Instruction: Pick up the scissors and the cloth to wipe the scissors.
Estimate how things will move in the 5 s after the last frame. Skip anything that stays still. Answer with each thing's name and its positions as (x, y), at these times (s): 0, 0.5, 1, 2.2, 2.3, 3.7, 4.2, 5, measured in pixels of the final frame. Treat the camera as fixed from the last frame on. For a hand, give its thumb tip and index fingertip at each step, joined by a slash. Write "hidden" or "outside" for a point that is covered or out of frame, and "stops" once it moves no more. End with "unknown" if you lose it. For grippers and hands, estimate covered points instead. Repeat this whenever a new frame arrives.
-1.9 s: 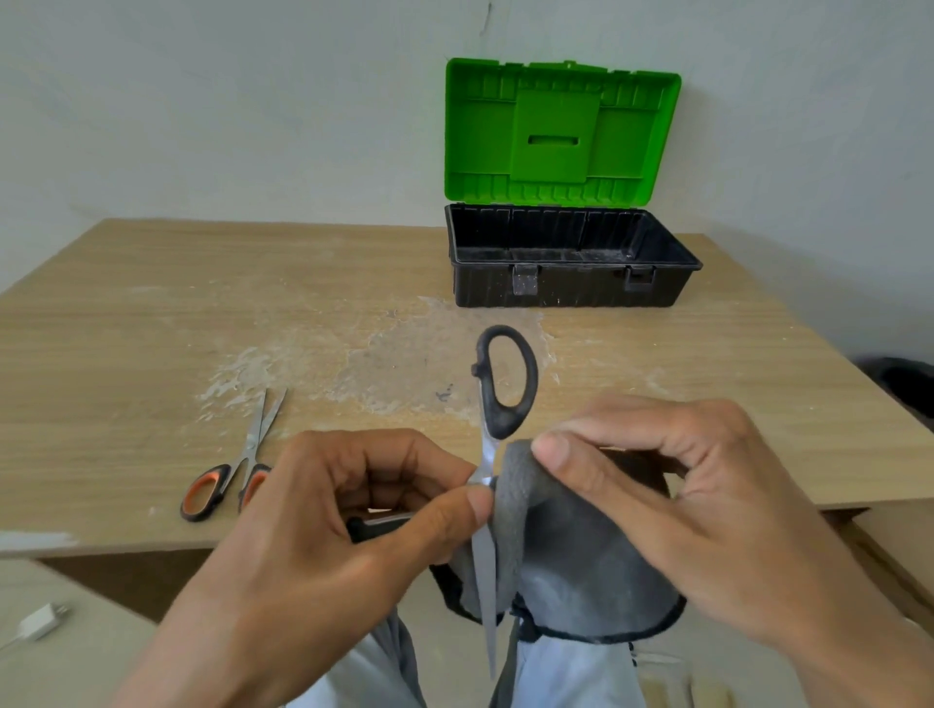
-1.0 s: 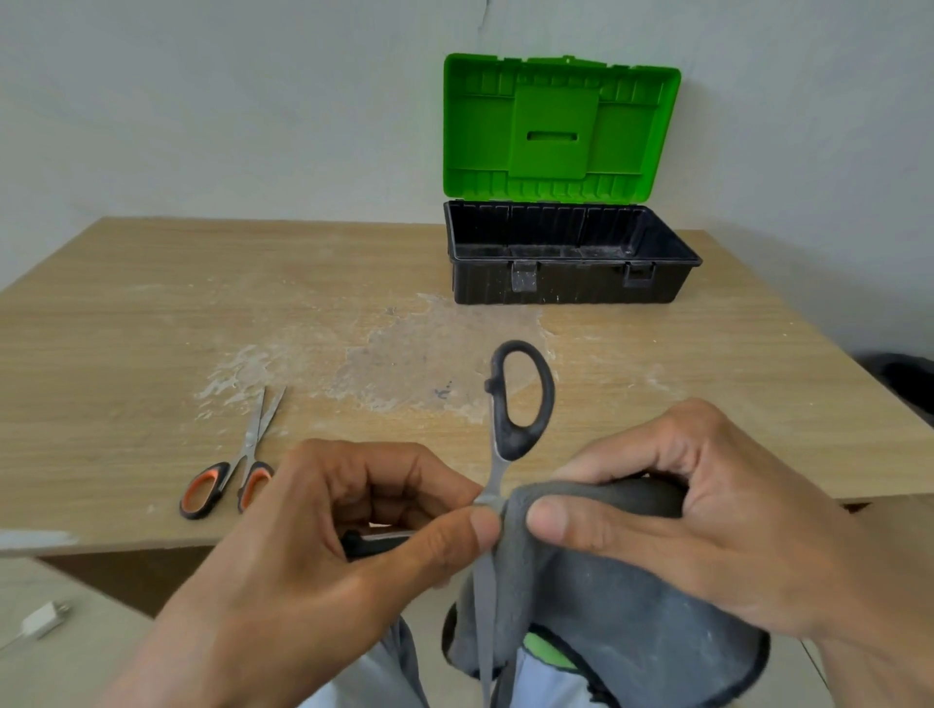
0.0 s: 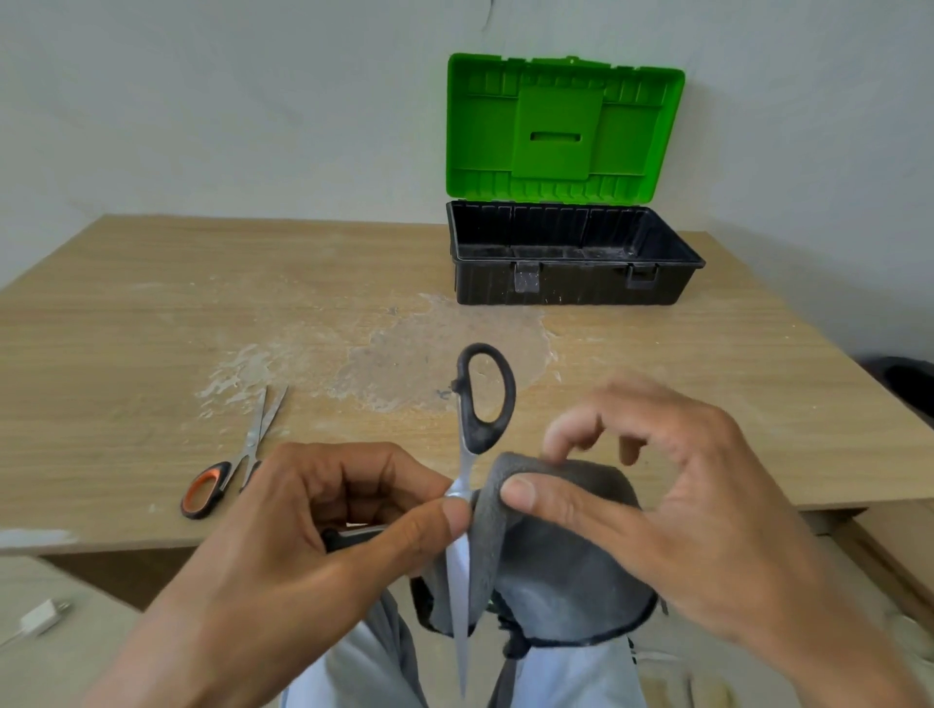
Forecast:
black-handled scissors: (460, 496) (442, 508) (452, 517) (412, 479) (416, 476) (493, 495) (513, 464) (477, 446)
gray and green cloth: (543, 558) (616, 600) (584, 612) (661, 551) (644, 551) (619, 558) (617, 529) (601, 538)
left hand: (482, 511)/(478, 526) (458, 551)/(453, 547) (496, 538)/(461, 571) (422, 528)/(406, 541) (426, 515)/(416, 530) (502, 518)/(509, 512) (517, 495)/(525, 474) (526, 470)/(503, 444)
right hand: (513, 501)/(539, 471) (606, 503)/(576, 487) (587, 508)/(550, 501) (737, 453)/(688, 432) (745, 445)/(681, 418) (647, 456)/(612, 452) (661, 440)/(626, 425) (625, 457)/(595, 436)

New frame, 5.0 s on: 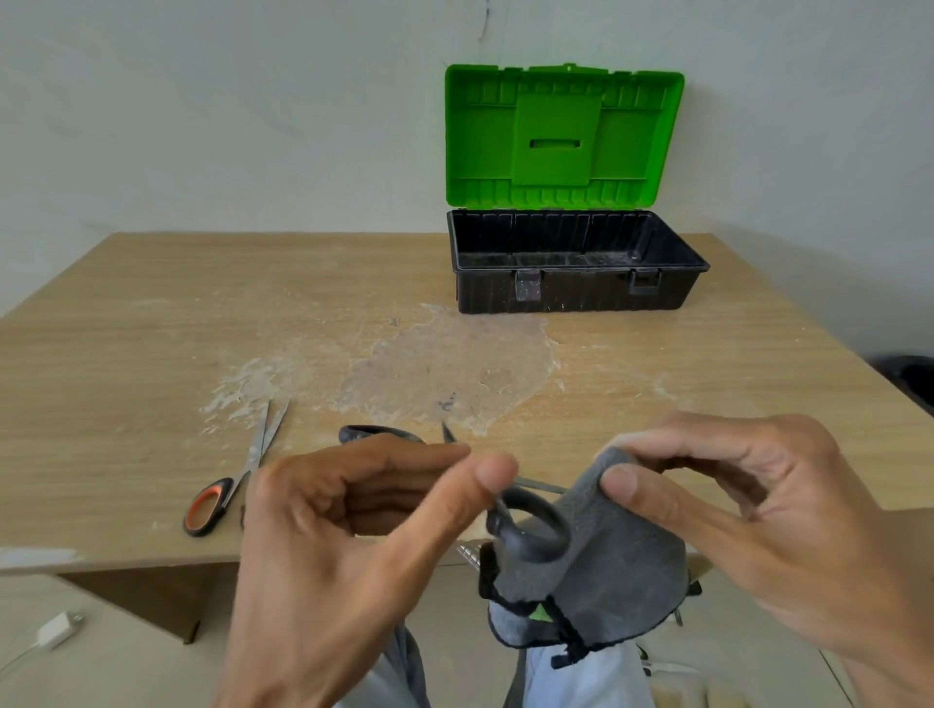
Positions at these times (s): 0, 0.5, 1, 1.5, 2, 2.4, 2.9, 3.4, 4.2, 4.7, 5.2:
black-handled scissors: (464, 470) (458, 449) (436, 444) (450, 479) (447, 452) (429, 446) (399, 419) (463, 457) (491, 463) (496, 452) (499, 460)
gray and green cloth: (595, 562) (594, 532) (579, 514) (623, 467) (524, 540) (521, 550) (593, 478) (535, 542) (560, 537) (571, 530) (582, 547)
left hand: (512, 497)/(494, 466) (482, 498)/(396, 451) (480, 483)/(454, 463) (492, 505)/(479, 492) (481, 475)/(457, 473) (487, 479)/(442, 471) (447, 442)/(408, 418) (506, 480)/(465, 470) (537, 496)/(509, 510) (528, 494)/(511, 498) (519, 497)/(510, 504)
right hand: (619, 477)/(589, 454) (612, 460)/(588, 438) (639, 433)/(612, 411) (730, 350)/(678, 333) (559, 500)/(516, 483) (557, 464)/(534, 426) (694, 343)/(661, 314) (538, 434)/(503, 425) (540, 457)/(531, 470) (554, 446)/(533, 462) (550, 454)/(544, 480)

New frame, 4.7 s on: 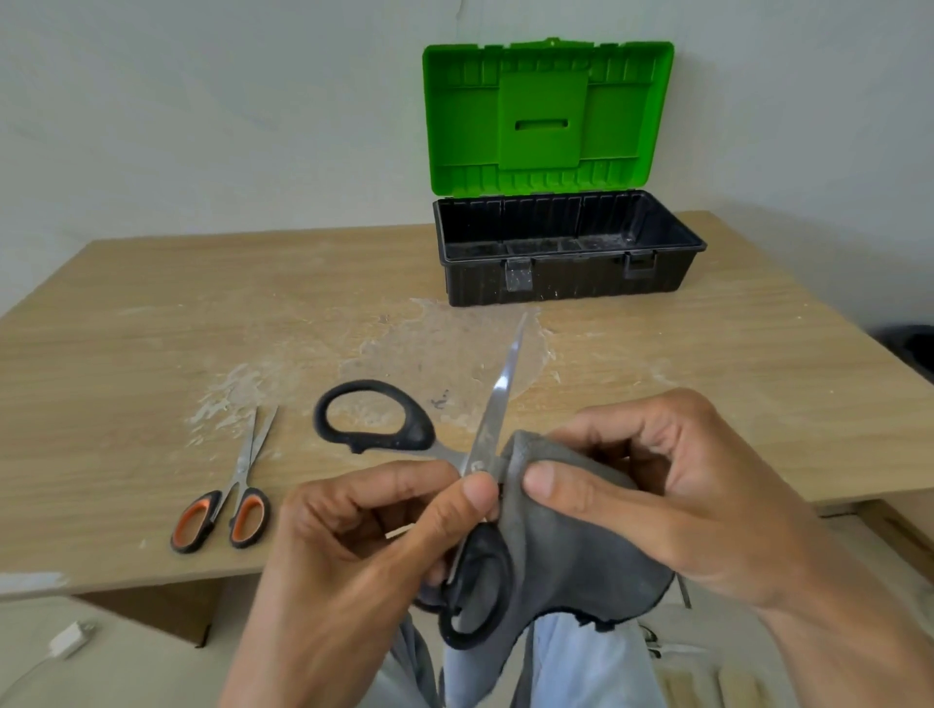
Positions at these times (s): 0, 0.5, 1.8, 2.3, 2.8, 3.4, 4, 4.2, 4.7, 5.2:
black-handled scissors: (477, 467) (480, 476) (436, 471) (466, 484) (388, 478) (410, 484) (459, 500) (393, 486) (449, 498) (441, 497)
gray and green cloth: (562, 547) (574, 565) (569, 592) (568, 602) (610, 618) (580, 605) (541, 601) (546, 615) (538, 595) (544, 621)
left hand: (511, 516)/(497, 515) (501, 521)/(497, 521) (454, 509)/(471, 528) (484, 524)/(488, 538) (402, 545)/(427, 525) (426, 532)/(437, 528) (475, 537)/(479, 554) (407, 532)/(424, 540) (453, 525)/(466, 542) (456, 535)/(468, 550)
right hand: (540, 458)/(521, 472) (536, 467)/(533, 491) (517, 463)/(517, 463) (505, 490)/(504, 472) (601, 477)/(570, 467) (533, 477)/(534, 483) (484, 516)/(493, 526) (520, 505)/(525, 511) (490, 507)/(504, 517) (482, 516)/(495, 524)

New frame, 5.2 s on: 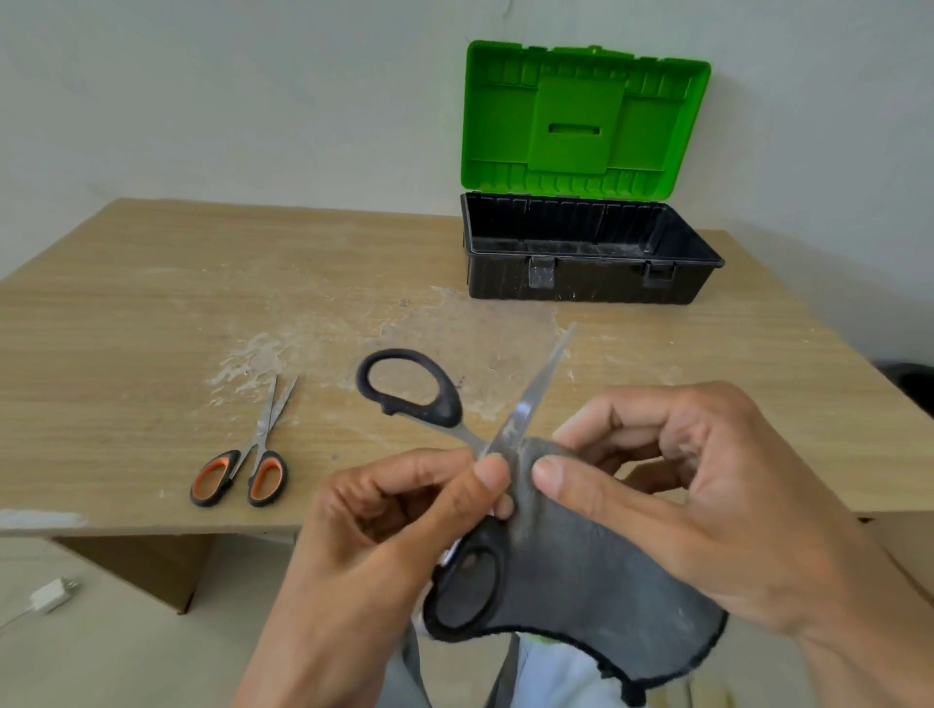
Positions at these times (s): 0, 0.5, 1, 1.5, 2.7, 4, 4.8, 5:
black-handled scissors: (493, 454) (469, 434) (461, 402) (494, 400) (480, 425) (521, 417) (503, 434) (513, 449)
gray and green cloth: (587, 572) (577, 552) (591, 533) (589, 524) (636, 453) (604, 505) (579, 536) (580, 508)
left hand: (513, 484)/(511, 507) (481, 452)/(484, 476) (493, 415)/(486, 447) (508, 410)/(513, 451) (499, 451)/(513, 422) (537, 438)/(544, 420) (530, 452)/(536, 455) (538, 471)/(543, 462)
right hand: (533, 473)/(540, 485) (536, 454)/(544, 467) (574, 438)/(570, 435) (561, 431)/(561, 432) (726, 367)/(681, 333) (594, 430)/(561, 423) (566, 430)/(553, 441) (591, 392)/(563, 401)

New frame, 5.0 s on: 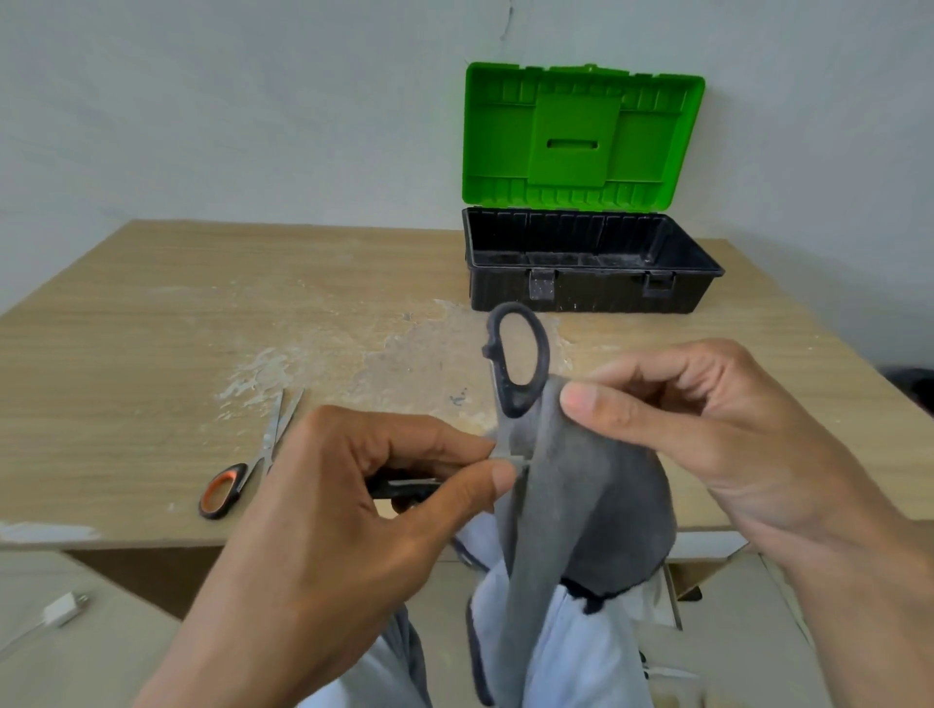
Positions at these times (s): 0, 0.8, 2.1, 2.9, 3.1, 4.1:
black-handled scissors: (505, 461) (486, 463) (470, 462) (474, 468) (487, 466) (409, 402)
gray and green cloth: (572, 518) (600, 555) (572, 555) (590, 569) (569, 562) (622, 533)
left hand: (528, 482)/(534, 474) (505, 470)/(512, 480) (508, 484)/(497, 487) (507, 483)/(517, 495) (521, 490)/(525, 491) (419, 420)/(423, 415)
right hand: (580, 405)/(555, 414) (576, 468)/(551, 462) (567, 450)/(559, 469) (596, 452)/(584, 463) (569, 470)/(548, 476) (726, 405)/(652, 401)

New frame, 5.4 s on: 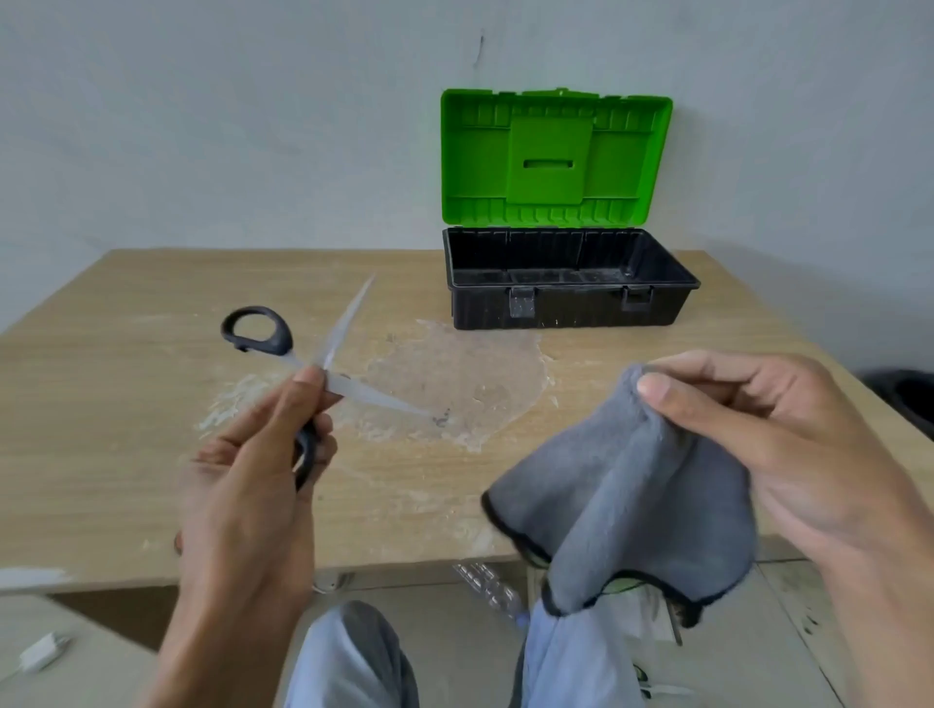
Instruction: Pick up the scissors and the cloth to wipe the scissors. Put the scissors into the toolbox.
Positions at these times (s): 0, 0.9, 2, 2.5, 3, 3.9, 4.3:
black-handled scissors: (317, 374) (494, 351) (535, 233) (495, 282) (498, 283) hidden hidden
gray and green cloth: (635, 504) (591, 459) stops
left hand: (305, 376)/(322, 372) (501, 350)/(510, 359) (486, 248)/(488, 251) (473, 265)/(460, 291) (474, 269)/(459, 298) (250, 395)/(247, 386) (210, 529)/(201, 503)
right hand: (654, 401)/(625, 381) (507, 398)/(490, 417) (549, 246)/(551, 249) (505, 282)/(516, 286) (505, 289)/(527, 283) (333, 405)/(342, 398) (235, 530)/(273, 515)

